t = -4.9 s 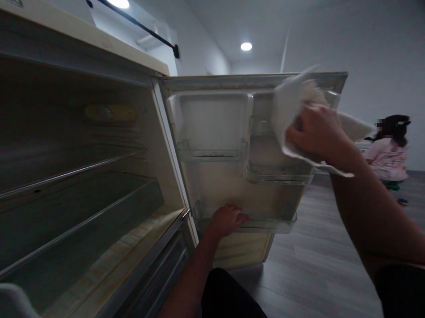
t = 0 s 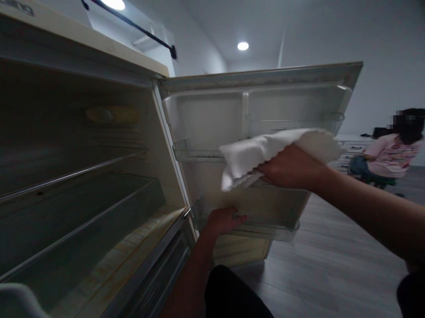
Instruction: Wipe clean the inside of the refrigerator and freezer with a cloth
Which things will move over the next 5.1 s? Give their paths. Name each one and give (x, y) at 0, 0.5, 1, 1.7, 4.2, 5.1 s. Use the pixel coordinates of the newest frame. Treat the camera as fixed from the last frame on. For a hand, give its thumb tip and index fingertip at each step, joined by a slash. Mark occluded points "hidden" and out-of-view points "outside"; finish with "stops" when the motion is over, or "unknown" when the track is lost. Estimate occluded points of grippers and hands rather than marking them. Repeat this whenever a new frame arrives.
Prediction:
white cleaning cloth: (269, 150) (260, 156) (274, 157) (258, 161) (244, 187) (262, 165)
left hand: (248, 218)/(238, 216) (247, 218)/(238, 216) (248, 218)/(238, 215) (248, 219)/(239, 215) (246, 221)/(235, 219) (252, 208)/(240, 213)
right hand: (261, 168)/(254, 165) (264, 165)/(263, 158) (282, 156)/(283, 150) (255, 168)/(253, 164) (247, 201)/(250, 192) (268, 174)/(262, 171)

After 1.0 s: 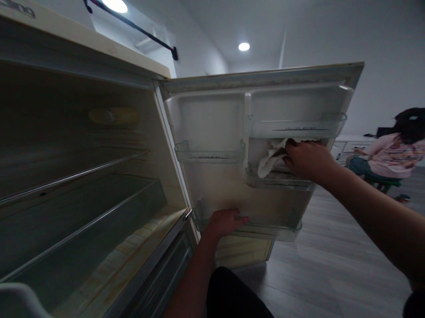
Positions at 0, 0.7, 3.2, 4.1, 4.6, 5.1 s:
white cleaning cloth: (276, 157) (260, 161) (246, 187) (264, 166) (301, 162) (243, 172)
white refrigerator door with clear shelves: (248, 157) (246, 156) (248, 153) (243, 149) stops
left hand: (249, 219)/(240, 216) (250, 220)/(241, 215) (248, 222)/(237, 220) (254, 208)/(242, 213) unknown
right hand: (284, 156)/(285, 150) (257, 168)/(255, 164) (248, 201)/(252, 193) (270, 175)/(264, 171) (294, 169)/(294, 159) (240, 186)/(237, 185)

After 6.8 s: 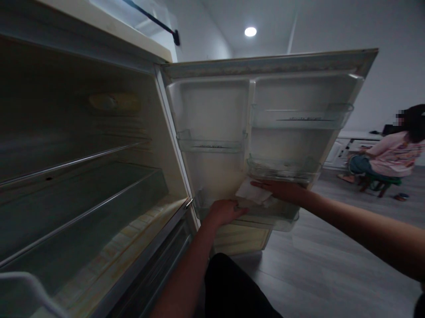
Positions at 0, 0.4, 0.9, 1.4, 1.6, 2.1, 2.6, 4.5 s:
white cleaning cloth: (252, 193) (248, 195) (210, 188) (266, 194) (263, 193) (214, 189) (242, 198) (194, 216)
left hand: (249, 210)/(238, 210) (250, 209)/(239, 210) (250, 208)/(239, 209) (250, 205)/(238, 208) (251, 204)/(239, 207) (248, 204)/(236, 207) (209, 196)/(199, 186) (187, 208)/(191, 196)
right hand: (270, 188)/(252, 185) (257, 192)/(243, 191) (219, 197)/(212, 196) (276, 203)/(265, 205) (275, 199)/(263, 198) (227, 198)/(216, 196) (250, 202)/(240, 200) (199, 216)/(199, 209)

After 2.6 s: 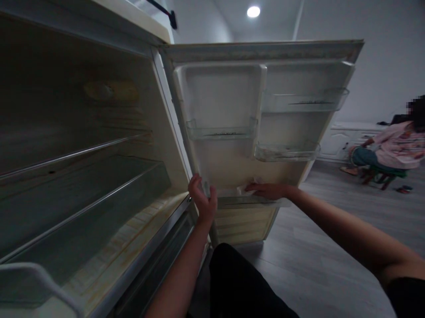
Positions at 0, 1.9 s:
white cleaning cloth: (246, 190) (198, 208)
left hand: (213, 188)/(203, 178) (191, 200)/(194, 188)
right hand: (253, 193)/(244, 192) (203, 208)/(203, 201)

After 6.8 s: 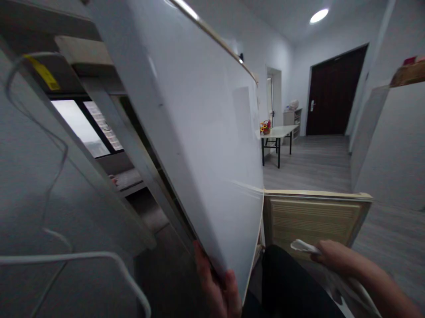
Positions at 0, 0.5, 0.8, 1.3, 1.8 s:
white cleaning cloth: (325, 269) (345, 283) (340, 283) (340, 284) (329, 277)
white refrigerator door with clear shelves: (206, 150) (194, 152) (194, 155) stops
left hand: (226, 272)/(199, 255) (208, 237)/(179, 241) (199, 229)/(170, 230) (196, 228)/(167, 227) (226, 242)/(212, 234)
right hand: (313, 258)/(318, 261) (317, 252)/(321, 258) (316, 253)/(319, 258) (320, 254)/(323, 258) (307, 254)/(304, 260)

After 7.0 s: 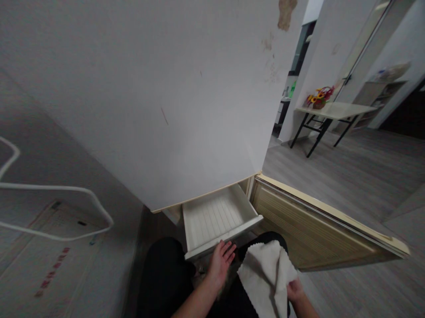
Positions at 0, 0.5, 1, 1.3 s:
white cleaning cloth: (267, 276) (269, 222) (218, 217) (198, 215)
left hand: (222, 242)/(224, 242) (203, 233)/(199, 229) (203, 238)/(202, 233) (202, 238)/(200, 231)
right hand: (285, 267)/(283, 267) (278, 213)/(269, 206) unknown

